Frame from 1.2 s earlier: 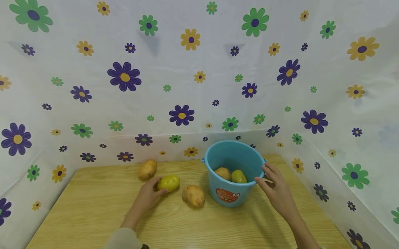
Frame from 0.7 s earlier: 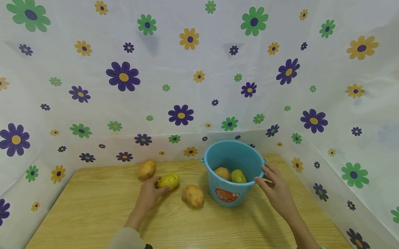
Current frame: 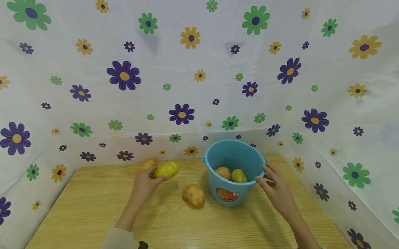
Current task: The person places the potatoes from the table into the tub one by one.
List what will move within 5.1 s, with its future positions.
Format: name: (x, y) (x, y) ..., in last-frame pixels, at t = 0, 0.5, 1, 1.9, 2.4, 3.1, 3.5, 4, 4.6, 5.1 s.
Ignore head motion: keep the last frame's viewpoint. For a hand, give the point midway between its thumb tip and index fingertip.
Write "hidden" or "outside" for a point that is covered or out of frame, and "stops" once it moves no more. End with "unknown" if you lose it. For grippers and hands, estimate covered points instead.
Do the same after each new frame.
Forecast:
glossy yellow-green potato: (166, 170) (168, 163) (176, 159) (207, 155) (222, 158) (233, 160) (231, 175) stops
left hand: (165, 170) (167, 163) (173, 159) (204, 156) (219, 157) (230, 159) (231, 159) (224, 158) (208, 161) (196, 163)

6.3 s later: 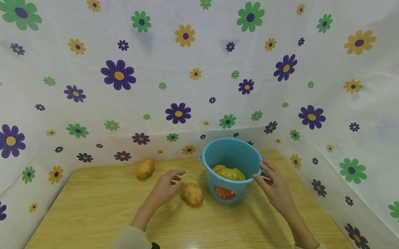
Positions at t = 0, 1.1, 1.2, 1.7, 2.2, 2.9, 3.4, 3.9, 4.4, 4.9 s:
brown potato with dark spots: (192, 194) (193, 194) (193, 193) (194, 193) (192, 193) (188, 189) (185, 181) (182, 174) (182, 164) (181, 157)
left hand: (186, 175) (188, 188) (188, 188) (190, 189) (188, 189) (184, 186) (180, 179) (177, 172) (177, 163) (176, 157)

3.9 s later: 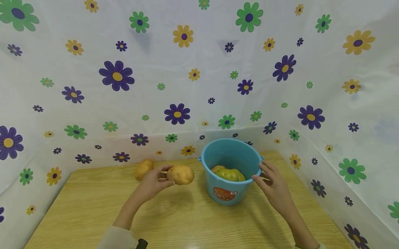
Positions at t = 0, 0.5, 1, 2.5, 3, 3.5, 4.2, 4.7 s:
brown potato with dark spots: (181, 175) (181, 165) (180, 158) (215, 149) (226, 150) (237, 157) (231, 163) (231, 163)
left hand: (176, 173) (176, 164) (175, 157) (210, 149) (221, 149) (231, 152) (233, 152) (220, 149)

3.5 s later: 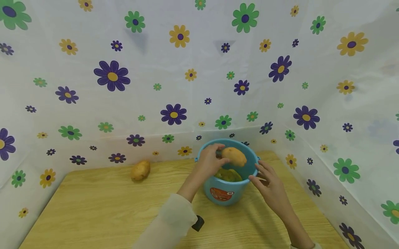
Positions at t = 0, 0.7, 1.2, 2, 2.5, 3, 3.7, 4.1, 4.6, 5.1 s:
brown potato with dark spots: (234, 157) (228, 163) stops
left hand: (227, 152) (230, 152) (216, 150) (185, 151) (163, 153) (145, 155) (129, 157) (129, 161) (133, 165) (138, 167)

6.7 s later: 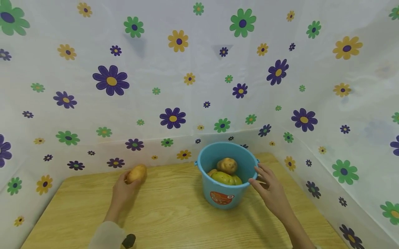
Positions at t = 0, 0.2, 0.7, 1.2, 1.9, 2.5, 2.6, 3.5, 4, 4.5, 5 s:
smooth golden-brown potato: (137, 174) (137, 172) (137, 165) (136, 153) (137, 146) (152, 144) (155, 144) (195, 152) (211, 154) (227, 158) hidden
left hand: (138, 174) (137, 172) (138, 163) (136, 153) (137, 145) (151, 144) (155, 144) (194, 151) (211, 154) (226, 157) unknown

